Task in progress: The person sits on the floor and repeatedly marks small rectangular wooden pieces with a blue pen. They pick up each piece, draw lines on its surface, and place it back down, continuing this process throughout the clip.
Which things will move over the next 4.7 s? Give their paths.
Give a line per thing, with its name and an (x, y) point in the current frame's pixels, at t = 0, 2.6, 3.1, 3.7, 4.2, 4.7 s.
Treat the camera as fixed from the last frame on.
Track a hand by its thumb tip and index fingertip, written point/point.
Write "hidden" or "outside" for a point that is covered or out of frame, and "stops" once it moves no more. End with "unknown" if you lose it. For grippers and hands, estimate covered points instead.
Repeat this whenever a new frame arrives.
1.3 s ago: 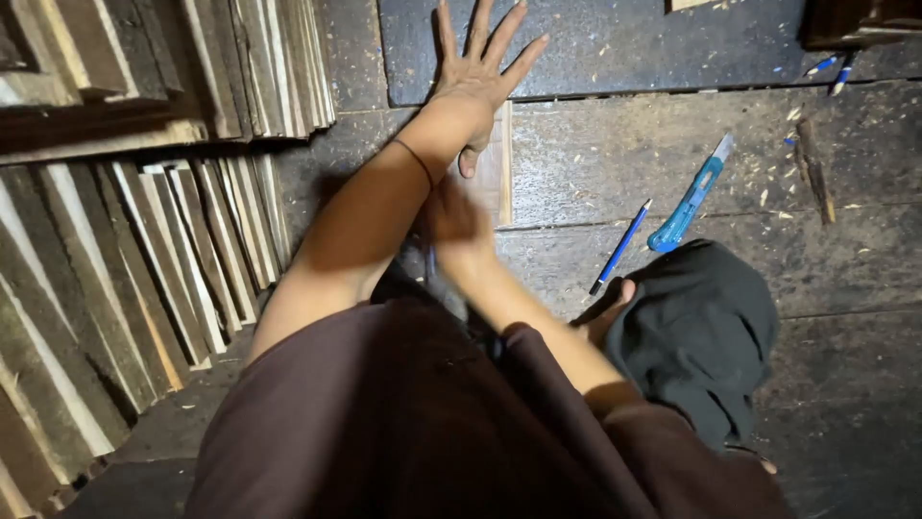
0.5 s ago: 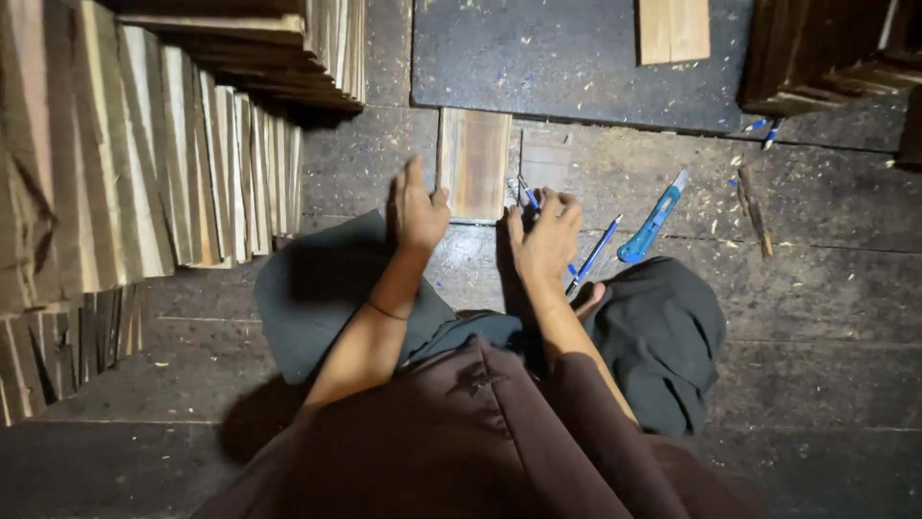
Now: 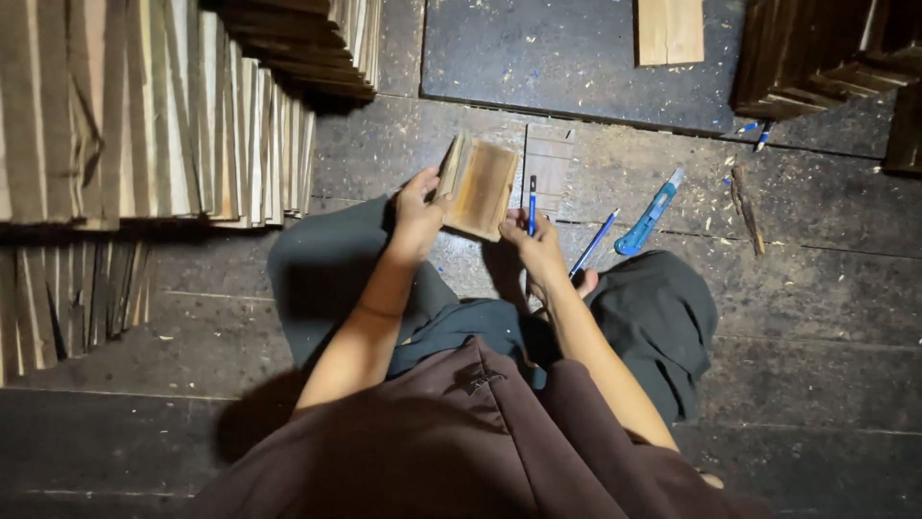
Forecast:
pale wooden board with dark streak: hidden hidden hidden hidden outside (667, 104)
blue pencil with black end: (532, 213) (648, 218) (676, 206) outside outside (621, 233)
right hand: (500, 222)/(507, 214) (615, 218)/(617, 218) (646, 205)/(650, 199) outside outside (729, 161)/(669, 161)

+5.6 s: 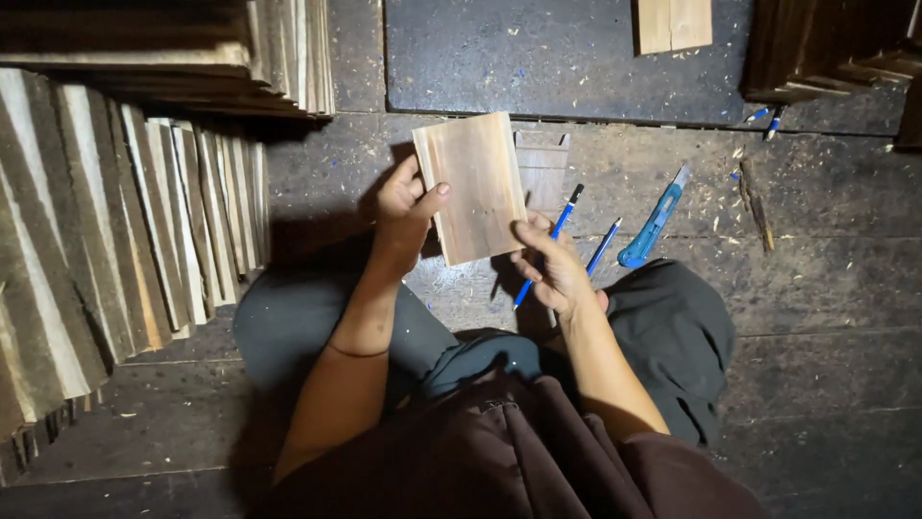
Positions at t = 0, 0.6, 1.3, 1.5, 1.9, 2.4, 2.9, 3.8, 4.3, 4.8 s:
pale wooden board with dark streak: (473, 187) (524, 212) (515, 199) (515, 198) (440, 194) (447, 199) (458, 174) stops
thin notched wooden template: (542, 176) (542, 176) (542, 176) (542, 176) (542, 176) (544, 185) (561, 181) (463, 177) stops
blue pencil with black end: (549, 247) (608, 216) (604, 202) (549, 223) (559, 207) (558, 208) (590, 202) (493, 225) (508, 216) (552, 192)
left hand: (449, 184)/(432, 147) (493, 232)/(484, 237) (474, 217)/(481, 217) (445, 207)/(453, 186) (422, 186)/(408, 163) (429, 266)/(429, 174) (464, 245)/(440, 156) (449, 211)/(432, 163) (446, 205)/(426, 154) (466, 232)/(453, 167)
right hand: (519, 227)/(518, 218) (565, 190)/(584, 192) (539, 200)/(575, 163) (514, 207)/(539, 175) (533, 209)/(553, 194) (520, 227)/(561, 190) (534, 217)/(586, 188) (470, 232)/(487, 204) (487, 215)/(503, 199) (548, 182)/(549, 180)

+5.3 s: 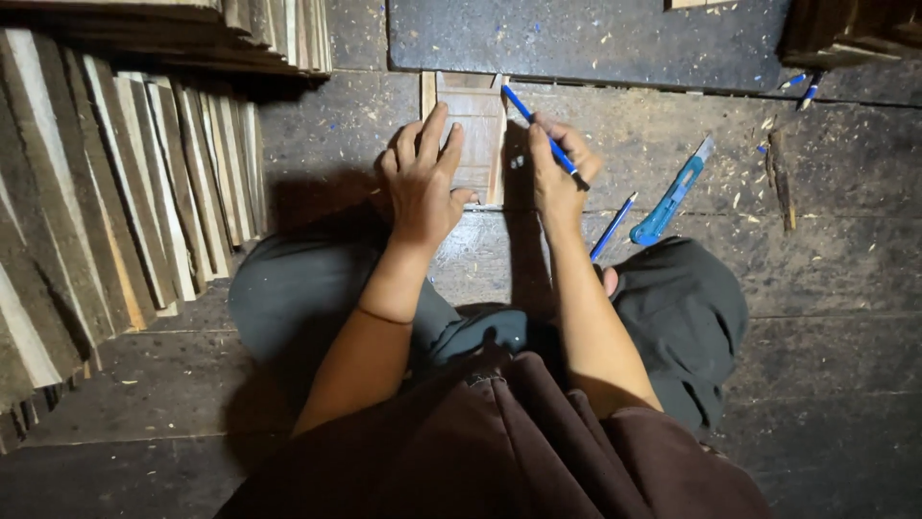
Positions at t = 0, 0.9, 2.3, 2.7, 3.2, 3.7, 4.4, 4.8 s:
blue pencil with black end: (545, 136) (561, 153) (539, 225) (550, 143) (579, 71) (563, 179) (546, 235) (540, 138)
right hand: (536, 123)/(539, 118) (549, 144)/(549, 138) (526, 205)/(532, 221) (526, 141)/(531, 144) (551, 64)/(556, 74) (535, 165)/(541, 176) (525, 220)/(530, 221) (529, 123)/(527, 131)

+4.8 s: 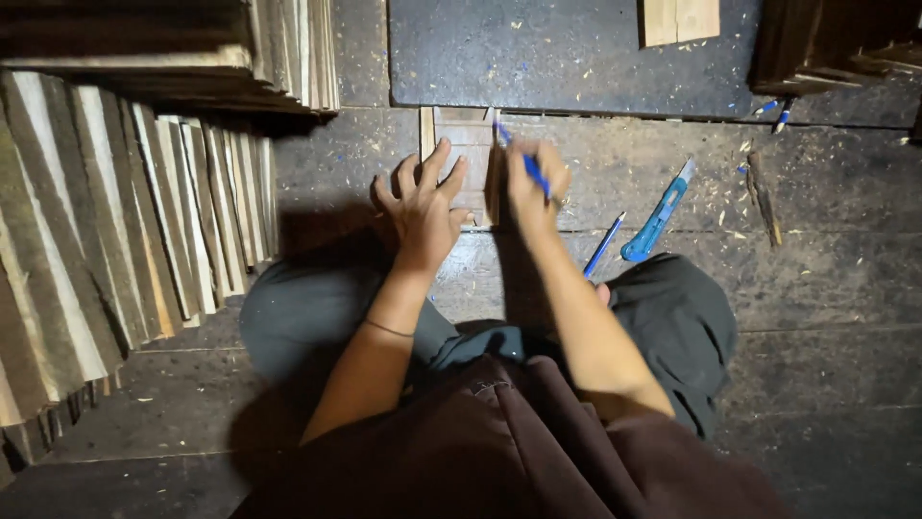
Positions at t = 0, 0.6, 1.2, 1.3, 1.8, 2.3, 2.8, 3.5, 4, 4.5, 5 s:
blue pencil with black end: (527, 163) (532, 205) (536, 268) (532, 265) (444, 222) hidden hidden (440, 225) (438, 194) (453, 283) (494, 252)
left hand: (467, 219)/(462, 165) (467, 219)/(463, 165) (466, 209)/(465, 162) (463, 190)/(464, 160) (449, 126)/(466, 54) (463, 133)/outside (443, 113)/outside (450, 132)/outside (442, 124)/(495, 2) stops
right hand: (517, 150)/(516, 157) (510, 185)/(516, 203) (513, 253)/(515, 250) (510, 253)/(506, 246) (438, 214)/(439, 205) (427, 188)/(428, 159) (437, 184)/(436, 163) (448, 231)/(438, 200) (429, 215)/(433, 190) (442, 273)/(448, 262) (438, 175)/(433, 164)

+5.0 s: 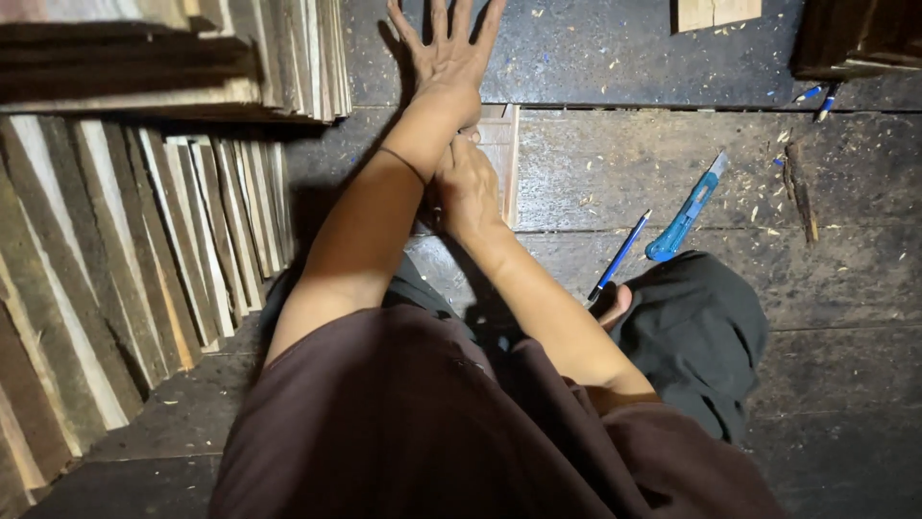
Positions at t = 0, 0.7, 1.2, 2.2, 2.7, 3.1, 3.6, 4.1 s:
blue pencil with black end: (507, 257) (573, 208) (511, 132) (518, 65) (519, 85) (520, 102) (530, 37) (569, 227)
left hand: (456, 122)/outside (476, 192)/(482, 152) (483, 216)/(478, 166) (457, 206)/(477, 158) (459, 204)/(475, 159) (460, 216)/(477, 162) (473, 214)/(477, 167) (486, 212)/(487, 169)
right hand: (448, 176)/(443, 165) (547, 195)/(553, 197) (481, 119)/(487, 114) (484, 84)/(496, 88) (509, 100)/(484, 86) (486, 98)/(492, 100) (499, 80)/(503, 72) (533, 200)/(533, 200)

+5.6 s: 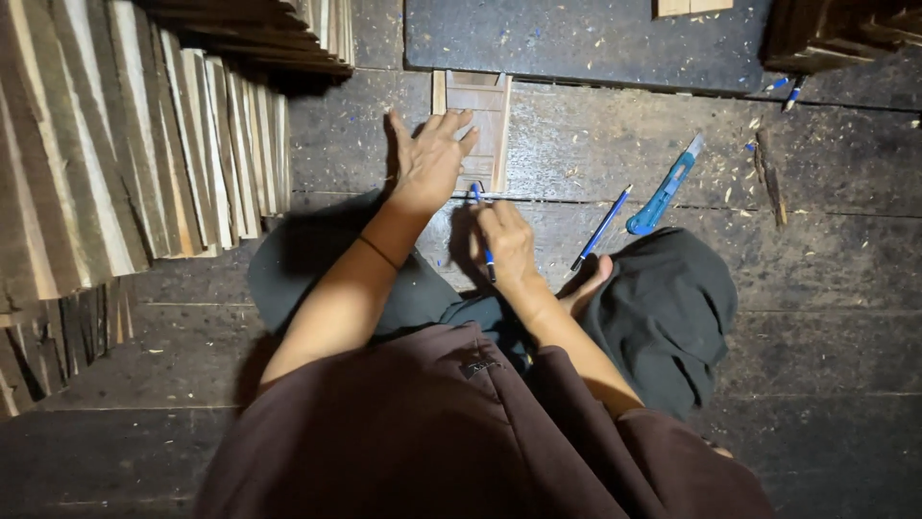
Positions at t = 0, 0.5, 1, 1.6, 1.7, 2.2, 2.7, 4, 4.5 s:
thin notched wooden template: (474, 133) (474, 133) (474, 133) (474, 133) (474, 133) (474, 133) (474, 133) (487, 128) (531, 173)
blue pencil with black end: (484, 235) (494, 228) (482, 230) (562, 193) (545, 156) (551, 198) (477, 221) (501, 194) (585, 220)
left hand: (459, 164)/(475, 137) (467, 146)/(474, 134) (459, 163)/(475, 139) (458, 159)/(473, 137) (458, 164)/(473, 137) (459, 167)/(475, 135) (473, 105)/(474, 107) (428, 133)/(408, 90) (500, 178)/(435, 110)
right hand: (474, 217)/(473, 216) (478, 213)/(473, 212) (471, 224)/(467, 216) (530, 176)/(533, 173) (530, 134)/(531, 139) (517, 191)/(523, 194) (463, 210)/(457, 204) (470, 184)/(503, 145) (560, 229)/(578, 209)

